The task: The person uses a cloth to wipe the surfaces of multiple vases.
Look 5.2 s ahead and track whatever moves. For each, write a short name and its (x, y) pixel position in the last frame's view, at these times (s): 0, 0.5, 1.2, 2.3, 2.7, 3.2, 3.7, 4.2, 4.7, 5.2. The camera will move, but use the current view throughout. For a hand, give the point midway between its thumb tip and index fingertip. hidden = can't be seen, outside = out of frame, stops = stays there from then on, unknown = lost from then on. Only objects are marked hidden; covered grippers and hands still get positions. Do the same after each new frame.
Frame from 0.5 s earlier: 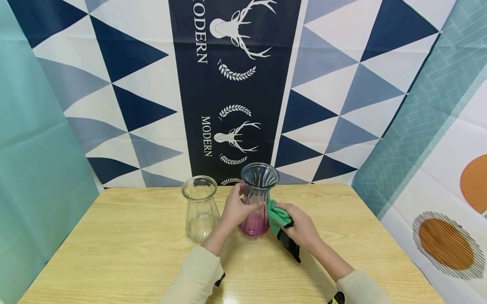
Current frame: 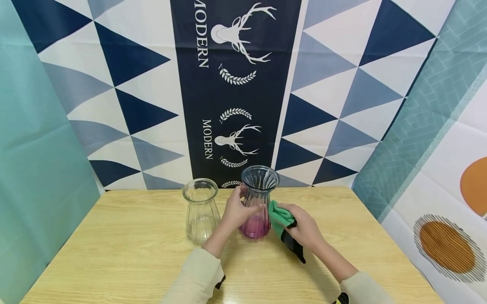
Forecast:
green cloth with black trim: (283, 225) (282, 215) (281, 225) (282, 222) (285, 223) (283, 212) (281, 222) (282, 225) (294, 217) (303, 216)
right hand: (288, 214) (286, 207) (288, 220) (290, 215) (293, 216) (290, 203) (284, 213) (289, 219) (294, 219) (297, 217)

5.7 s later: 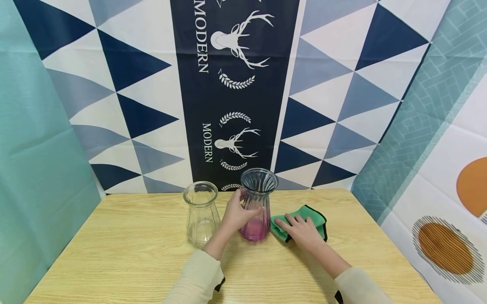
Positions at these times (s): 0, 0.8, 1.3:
right hand: (293, 224) (288, 232) (285, 230)

